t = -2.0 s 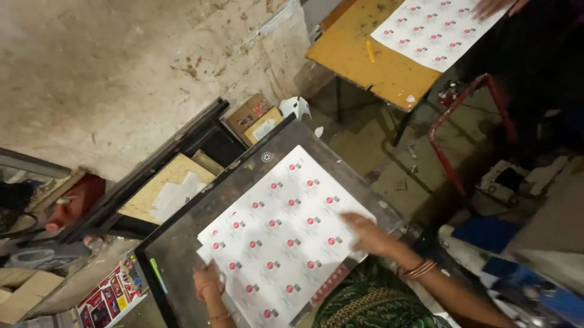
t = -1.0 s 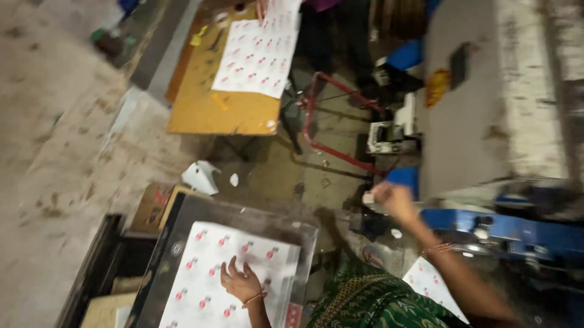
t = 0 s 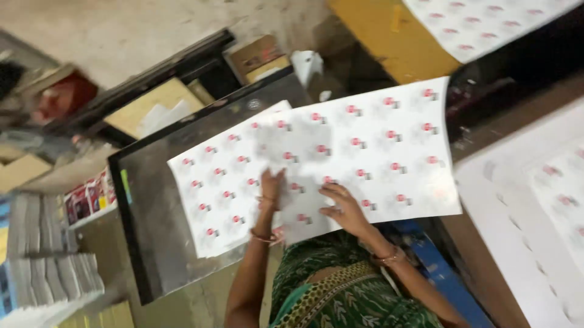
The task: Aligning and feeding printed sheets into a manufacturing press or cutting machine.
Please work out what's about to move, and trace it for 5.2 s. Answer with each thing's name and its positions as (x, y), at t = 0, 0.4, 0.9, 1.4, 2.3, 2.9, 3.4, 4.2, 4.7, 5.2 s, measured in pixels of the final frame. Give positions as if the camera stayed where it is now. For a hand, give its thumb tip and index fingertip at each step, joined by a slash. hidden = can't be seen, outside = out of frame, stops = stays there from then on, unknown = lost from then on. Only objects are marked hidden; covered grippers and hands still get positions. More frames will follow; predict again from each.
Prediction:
white sheet with red printed labels: (356, 159) (245, 181) (249, 173) (293, 170) (293, 170) hidden hidden hidden hidden hidden
white sheet with red printed labels: (564, 200) hidden hidden hidden (432, 177) (265, 178) (275, 180) (300, 150) (300, 150) hidden
white sheet with red printed labels: (479, 18) (479, 18) (479, 18) (479, 18) (479, 18) (479, 18) (479, 18) (479, 18) (494, 185) (253, 167)
left hand: (284, 173)/(282, 170) (198, 192)/(193, 191) (209, 151)/(206, 151) (301, 166)/(297, 154) (351, 185)/(348, 174) (196, 177)/(190, 179) (209, 158)/(206, 159) (340, 156)/(340, 146) (358, 189)/(356, 172) (212, 186)/(206, 194)
right hand: (321, 211)/(320, 190) (310, 217)/(306, 186) (344, 198)/(356, 182) (418, 223)/(430, 212) (361, 194)/(357, 185) (319, 208)/(321, 182) (344, 201)/(357, 178) outside (417, 187)/(415, 192) (316, 202)/(314, 186)

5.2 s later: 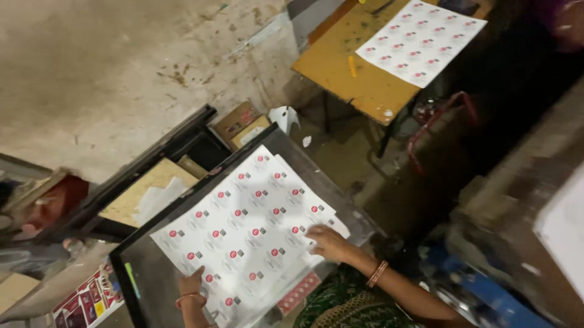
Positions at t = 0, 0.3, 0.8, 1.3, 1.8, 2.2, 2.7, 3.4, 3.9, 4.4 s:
white sheet with red printed labels: (242, 232) (249, 237) (256, 243) (344, 221) (344, 221) (344, 221) hidden hidden hidden hidden
white sheet with red printed labels: hidden hidden hidden hidden (564, 181) (314, 188) (225, 256) (220, 246) (425, 189) (425, 189)
white sheet with red printed labels: (422, 42) (422, 42) (422, 42) (422, 42) (422, 42) (422, 42) hidden hidden outside (439, 174)
left hand: (204, 261)/(199, 272) (192, 247)/(173, 249) (202, 230)/(190, 231) (305, 208)/(301, 199) (345, 209)/(340, 199) (266, 210)/(264, 211) (200, 245)/(182, 245) (213, 216)/(203, 213) (324, 199)/(320, 190) (367, 201)/(361, 194)
right hand: (312, 251)/(306, 235) (327, 247)/(321, 207) (334, 239)/(334, 213) outside (473, 202)/(505, 198) (349, 230)/(347, 219) (329, 254)/(330, 221) (359, 234)/(361, 216) outside (388, 207)/(400, 195)

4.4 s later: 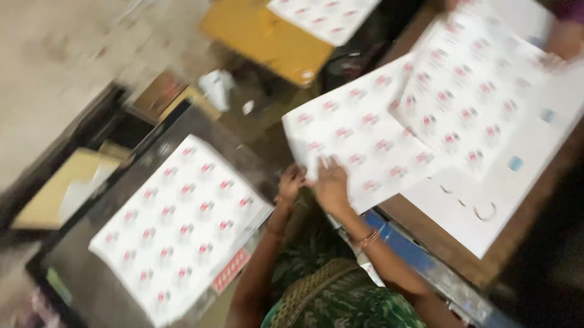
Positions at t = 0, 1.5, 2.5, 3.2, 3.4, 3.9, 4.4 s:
white sheet with red printed labels: (360, 137) (202, 217) (202, 217) hidden hidden hidden hidden
white sheet with red printed labels: (470, 91) hidden (374, 143) (216, 214) (227, 208) (220, 197) (220, 197)
left hand: (300, 172)/(296, 164) (161, 218)/(150, 215) (310, 158)/(308, 152) (151, 242)/(135, 246) (153, 219)/(145, 218) (184, 196)/(174, 191) (258, 178)/(254, 170)
right hand: (312, 179)/(325, 165) (310, 204)/(313, 185) (319, 182)/(326, 163) (288, 215)/(281, 183) (302, 203)/(299, 174) (317, 316)/(286, 265) outside

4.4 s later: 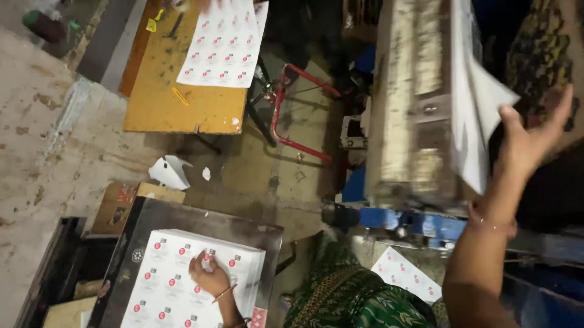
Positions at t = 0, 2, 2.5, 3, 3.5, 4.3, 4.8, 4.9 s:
white sheet with red printed labels: (488, 100) outside (126, 294) (126, 294) hidden hidden hidden hidden
white sheet with red printed labels: (228, 32) hidden hidden (278, 121) (149, 301) (166, 306) (157, 281) (157, 281)
left hand: (212, 257)/(203, 252) (149, 292)/(135, 290) (213, 223)/(202, 217) (247, 203)/(239, 199) outside outside (199, 257)/(186, 254) (212, 241)/(200, 237)

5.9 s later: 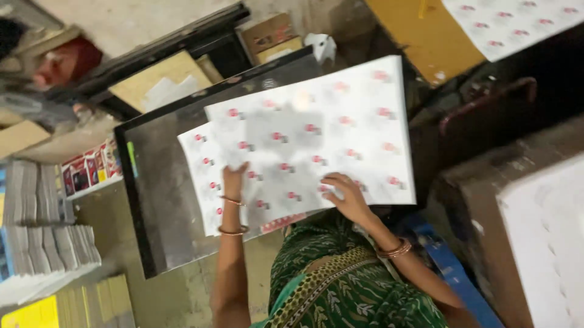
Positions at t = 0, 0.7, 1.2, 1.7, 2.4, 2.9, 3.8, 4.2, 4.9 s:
white sheet with red printed labels: (310, 146) (289, 164) (280, 150) (280, 150) (280, 150) hidden hidden hidden hidden
white sheet with red printed labels: hidden hidden hidden outside (333, 149) (282, 158) (297, 142) stops
white sheet with red printed labels: (511, 20) (511, 20) (511, 20) (511, 20) (511, 20) hidden hidden outside (526, 206)
left hand: (250, 165)/(245, 168) (223, 140)/(218, 139) (281, 151)/(276, 139) (358, 161)/(356, 149) (253, 134)/(246, 132) (204, 145)/(188, 137) (340, 152)/(339, 141) (384, 166)/(386, 155) (399, 139)/(399, 135)
right hand: (322, 199)/(321, 182) (357, 194)/(372, 168) (406, 211)/(419, 197) outside (372, 186)/(374, 173) (349, 197)/(358, 157) (552, 255)/(534, 251) outside (457, 157)/(491, 143)

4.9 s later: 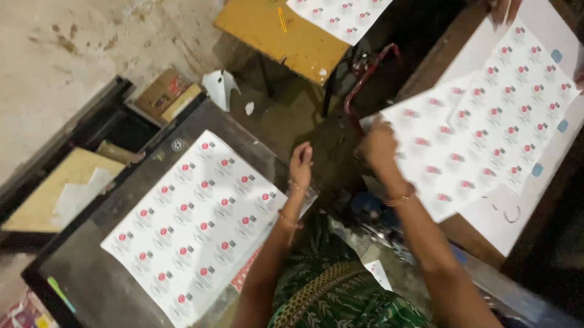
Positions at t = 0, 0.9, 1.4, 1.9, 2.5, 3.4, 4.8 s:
white sheet with red printed labels: (433, 150) (191, 227) (232, 207) (232, 207) hidden hidden hidden
white sheet with red printed labels: (516, 105) hidden hidden (507, 109) (223, 210) (230, 222) (184, 245)
white sheet with red printed labels: (339, 15) (339, 15) (339, 15) (339, 15) hidden hidden (297, 173)
left hand: (308, 149)/(307, 143) (138, 253)/(134, 260) unknown
right hand: (359, 140)/(377, 117) outside (489, 219)/(487, 222) (438, 145)/(463, 146) (295, 212)/(288, 200) (313, 209)/(314, 183) (302, 205)/(297, 187)

